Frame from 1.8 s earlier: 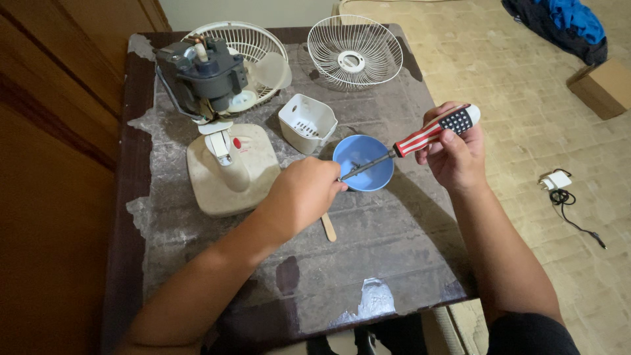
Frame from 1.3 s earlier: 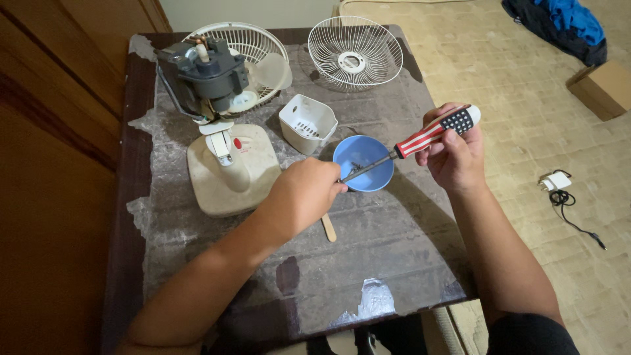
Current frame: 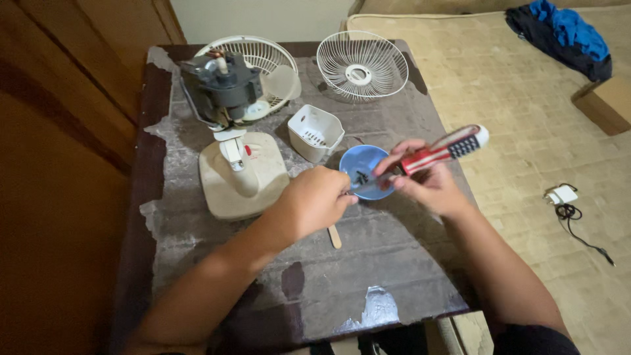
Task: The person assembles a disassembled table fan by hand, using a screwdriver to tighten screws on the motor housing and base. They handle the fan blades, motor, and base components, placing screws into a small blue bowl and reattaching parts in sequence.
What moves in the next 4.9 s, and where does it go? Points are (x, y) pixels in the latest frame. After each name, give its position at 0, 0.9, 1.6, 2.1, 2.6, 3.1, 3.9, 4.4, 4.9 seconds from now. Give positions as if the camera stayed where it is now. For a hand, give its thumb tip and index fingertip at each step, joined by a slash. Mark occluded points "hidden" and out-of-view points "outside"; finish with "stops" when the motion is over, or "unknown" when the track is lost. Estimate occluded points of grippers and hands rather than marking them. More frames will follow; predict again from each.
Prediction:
American flag screwdriver: (422, 161) (417, 141) outside outside outside outside outside (332, 13) (321, 26)
table fan body with exposed motor: (225, 96) (225, 96) (227, 98) (224, 107) (233, 123) (237, 125) (236, 128) (236, 126) (241, 130)
small metal screw: hidden (343, 177) (308, 88) (252, 90) (280, 120) (274, 114) (266, 127) (264, 125) (270, 128)
left hand: (355, 201)/(338, 199) (316, 157)/(291, 125) (254, 107)/(182, 33) (241, 136)/(197, 47) (253, 154)/(219, 60) (261, 160)/(222, 65) (263, 163)/(223, 69) (264, 160)/(224, 67) (269, 168)/(228, 71)
right hand: (396, 183)/(398, 154) (397, 154)/(396, 139) (417, 9)/outside outside (357, 12)/outside (342, 18)/outside (317, 34)/outside (302, 55)/outside (281, 76)/outside

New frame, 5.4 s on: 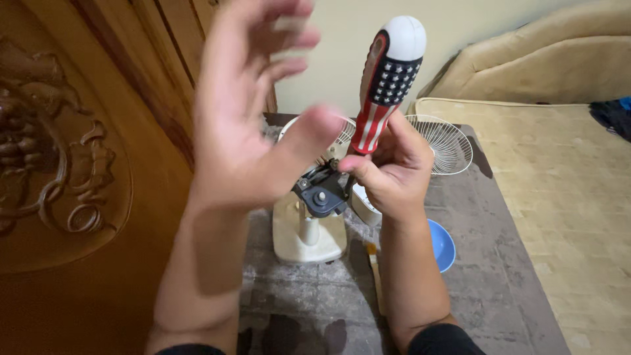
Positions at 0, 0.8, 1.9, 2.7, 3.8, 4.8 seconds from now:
American flag screwdriver: (371, 128) (354, 146) (364, 148) (359, 135) (362, 126) (333, 140)
left hand: (329, 138)/(283, 32) (344, 87)/(362, 60) (367, 111)/(345, 58) (403, 132)/(324, 44) (391, 126)/(322, 51) (380, 123)/(318, 38)
right hand: (342, 162)/(373, 100) (348, 182)/(363, 122) (350, 178)/(352, 154) (346, 168)/(361, 123) (345, 176)/(362, 131) (346, 175)/(354, 136)

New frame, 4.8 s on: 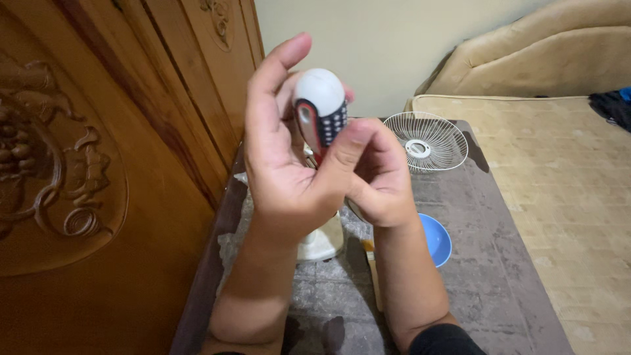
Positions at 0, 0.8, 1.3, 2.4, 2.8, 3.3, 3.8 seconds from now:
American flag screwdriver: (321, 143) (349, 148) (343, 145) (347, 141) (353, 138) (340, 124) (339, 140)
left hand: (364, 127)/(299, 42) (341, 117)/(306, 46) (334, 110)/(298, 49) (347, 120)/(295, 52) (351, 117)/(299, 52) (348, 114)/(292, 48) (332, 119)/(268, 48)
right hand: (338, 177)/(346, 137) (350, 172)/(348, 137) (349, 157)/(345, 131) (361, 158)/(350, 121) (342, 166)/(359, 128) (353, 165)/(353, 121) (360, 160)/(346, 112)

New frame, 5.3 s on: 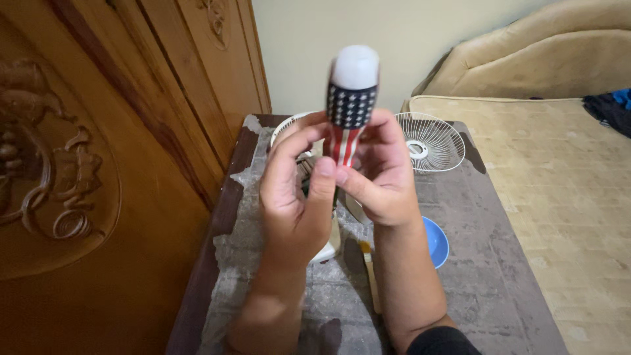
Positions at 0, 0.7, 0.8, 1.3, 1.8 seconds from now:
American flag screwdriver: (344, 144) (337, 170) (330, 157) (329, 155) (336, 169)
table fan body with exposed motor: (308, 182) (308, 193) (309, 188) (307, 275) (307, 275)
left hand: (330, 160)/(320, 136) (359, 176)/(332, 152) (344, 167)/(330, 150) (322, 168)/(329, 140) (326, 187)/(325, 166)
right hand: (338, 173)/(357, 126) (315, 192)/(348, 143) (337, 194)/(359, 144) (364, 124)/(346, 39) (378, 151)/(365, 76)

